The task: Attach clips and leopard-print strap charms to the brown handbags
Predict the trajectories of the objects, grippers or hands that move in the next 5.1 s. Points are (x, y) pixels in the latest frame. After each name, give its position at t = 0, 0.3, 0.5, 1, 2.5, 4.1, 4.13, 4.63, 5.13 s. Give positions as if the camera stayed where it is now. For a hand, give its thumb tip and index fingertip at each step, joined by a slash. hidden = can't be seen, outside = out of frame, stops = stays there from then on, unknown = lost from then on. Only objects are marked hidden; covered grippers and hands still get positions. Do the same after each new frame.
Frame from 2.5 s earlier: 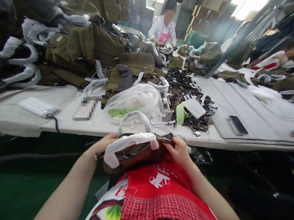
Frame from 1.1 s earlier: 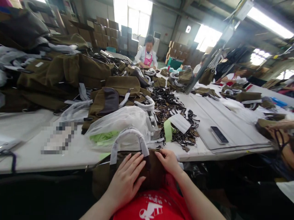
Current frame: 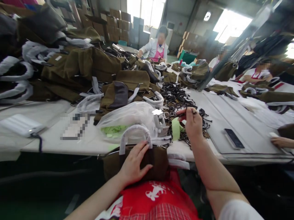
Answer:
brown handbag with white-wrapped handles: (136, 163) (134, 165) (136, 165) (136, 165) (135, 165) (135, 165) (135, 165) (136, 168) (137, 169)
leopard-print strap charm: (187, 114) (167, 159) (169, 163) (171, 166) (164, 178) (154, 178) (154, 178) (156, 170) (151, 169)
left hand: (149, 164)/(149, 146) (156, 165)/(164, 161) (163, 173)/(166, 170) (161, 168)/(160, 161) (164, 169)/(164, 172) (153, 154)/(147, 159) (152, 154)/(147, 160) (148, 152)/(145, 154) (109, 158)/(101, 153)
right hand: (186, 109)/(180, 112) (176, 147)/(173, 153) (181, 149)/(178, 155) (190, 155)/(184, 161) (170, 172)/(167, 179) unknown

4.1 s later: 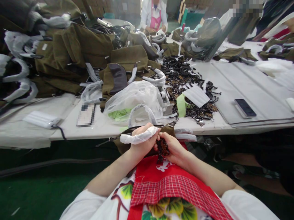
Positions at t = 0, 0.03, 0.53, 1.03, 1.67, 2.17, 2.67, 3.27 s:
brown handbag with white-wrapped handles: (143, 139) (143, 139) (145, 141) (147, 144) (152, 155) (162, 146) (166, 146) (152, 142)
leopard-print strap charm: (162, 148) (162, 148) (163, 142) (159, 142) hidden hidden hidden hidden
left hand: (158, 129)/(154, 134) (158, 129)/(154, 134) (154, 128)/(152, 131) (120, 137)/(112, 133) (128, 166)/(131, 153) (147, 164)/(154, 134) (160, 143)/(159, 139) (140, 128)/(141, 123)

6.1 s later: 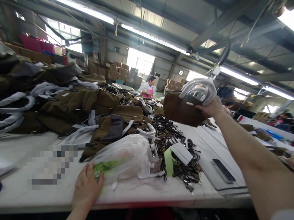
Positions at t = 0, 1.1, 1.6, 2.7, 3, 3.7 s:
brown handbag with white-wrapped handles: (185, 108) (175, 119) stops
translucent plastic bag with green labels: (122, 159) hidden (132, 163) (129, 159) (129, 159) (131, 148)
right hand: (199, 96)/(211, 93) (180, 202)/(177, 203) (171, 199)/(169, 201) (153, 216)/(153, 217) (153, 218)/outside outside

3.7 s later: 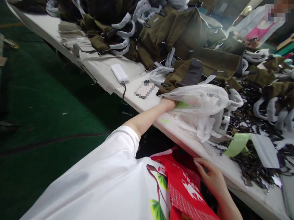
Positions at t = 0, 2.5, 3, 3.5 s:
translucent plastic bag with green labels: (198, 105) (204, 111) stops
brown handbag with dark base and white-wrapped handles: (185, 75) (228, 18) (176, 158) (179, 155)
left hand: (178, 101)/(177, 97) (216, 38)/(202, 46) (174, 166)/(176, 168) (183, 165)/(174, 162)
right hand: (196, 165)/(193, 163) (210, 167)/(203, 165) (255, 187)/(212, 149) (197, 161)/(194, 159)

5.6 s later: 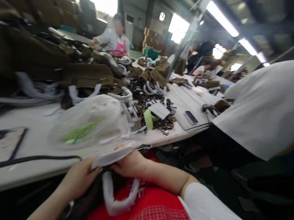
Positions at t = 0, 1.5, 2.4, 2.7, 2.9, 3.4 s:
brown handbag with dark base and white-wrapped handles: (103, 180) (108, 178) (109, 176) (109, 175) (108, 174) (107, 178)
left hand: (103, 164)/(106, 168) (94, 161)/(93, 160) (97, 162)/(97, 162) (96, 163)/(97, 163) (91, 165)/(93, 165) (81, 162)/(86, 160)
right hand: (110, 168)/(109, 159) (91, 187)/(89, 190) (103, 173)/(102, 176) (107, 164)/(109, 165) (100, 174)/(96, 175) (100, 182)/(98, 186)

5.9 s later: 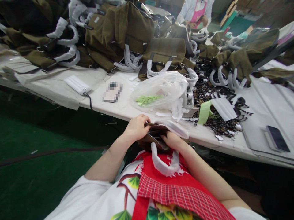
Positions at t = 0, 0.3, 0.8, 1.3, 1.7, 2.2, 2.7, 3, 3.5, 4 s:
brown handbag with dark base and white-wrapped handles: (157, 138) (160, 139) (159, 141) (158, 139) (159, 137) (154, 132) (162, 135) (164, 135) (164, 136) (172, 139)
left hand: (149, 126)/(149, 125) (151, 127)/(152, 126) (151, 129)/(158, 127) (144, 130)/(154, 124) (143, 127)/(153, 119) (141, 126)/(149, 120) (150, 123)/(152, 121) (148, 126)/(152, 123) (146, 124)/(148, 126) (181, 114)/(181, 121)
right hand: (161, 135)/(160, 134) (160, 133)/(159, 135) (159, 135)/(157, 135) (158, 141)/(159, 142) (158, 144)/(158, 143) (171, 130)/(169, 126) (180, 133)/(177, 132) (189, 131)/(186, 131) (197, 125)/(197, 123) (196, 124)/(193, 124)

